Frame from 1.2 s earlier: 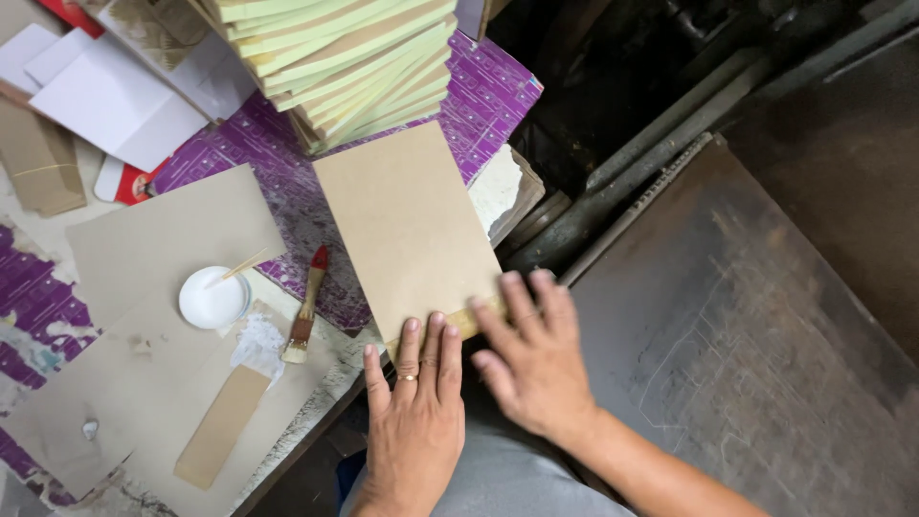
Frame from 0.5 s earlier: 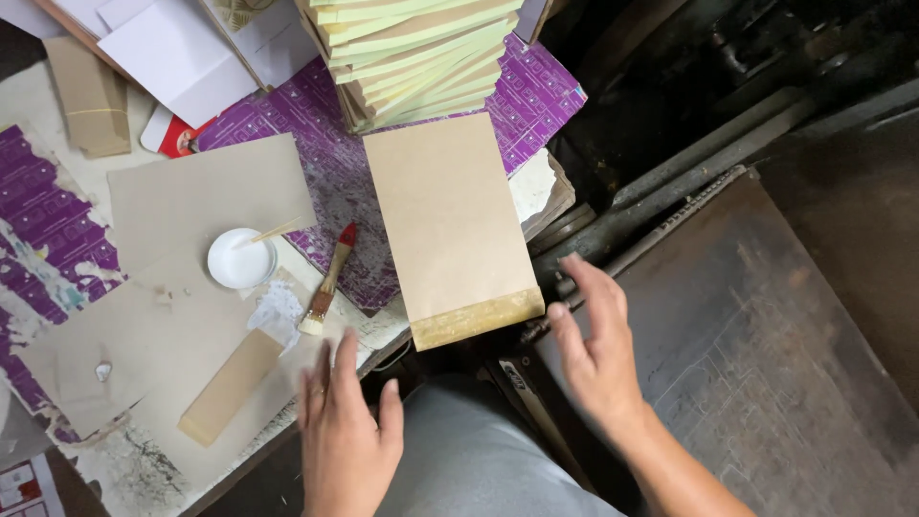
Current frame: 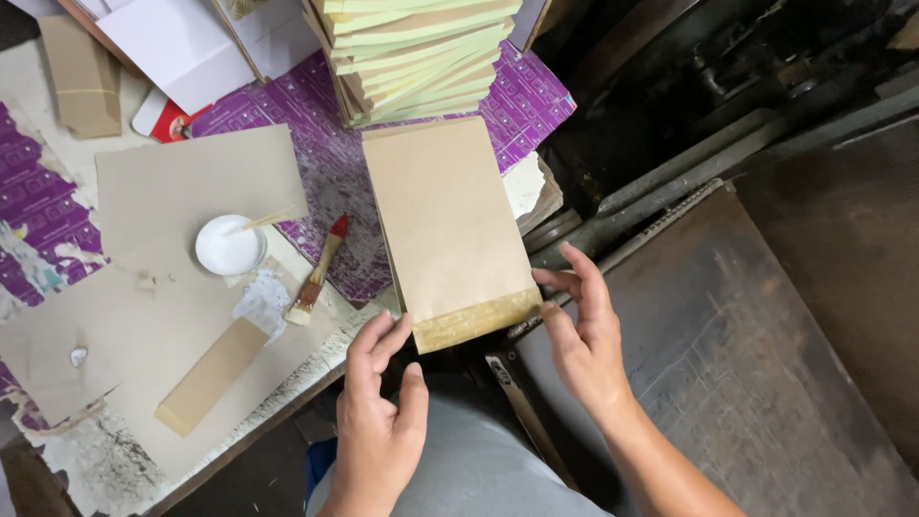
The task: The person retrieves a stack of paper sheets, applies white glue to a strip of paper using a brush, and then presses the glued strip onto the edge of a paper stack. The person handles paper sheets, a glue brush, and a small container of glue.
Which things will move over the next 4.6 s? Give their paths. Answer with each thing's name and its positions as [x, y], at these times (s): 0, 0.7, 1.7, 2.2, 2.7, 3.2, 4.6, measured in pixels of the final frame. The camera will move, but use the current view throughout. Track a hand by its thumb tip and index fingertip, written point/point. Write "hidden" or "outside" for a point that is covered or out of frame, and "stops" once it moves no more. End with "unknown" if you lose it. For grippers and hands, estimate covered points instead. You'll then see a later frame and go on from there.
brown paper pad with yellowish binding strip: [451, 233] [443, 235] [442, 235] [438, 227] [439, 229] [442, 227] [462, 315]
left hand: [413, 369]/[379, 315] [480, 348]/[452, 267] [439, 360]/[445, 286] [468, 348]/[452, 275] [473, 343]/[458, 274] [460, 349]/[459, 273] [423, 412]/[419, 273]
right hand: [548, 307]/[566, 248] [488, 340]/[486, 249] [487, 340]/[496, 262] [505, 334]/[497, 259] [502, 336]/[490, 263] [508, 329]/[496, 264] [515, 284]/[544, 118]

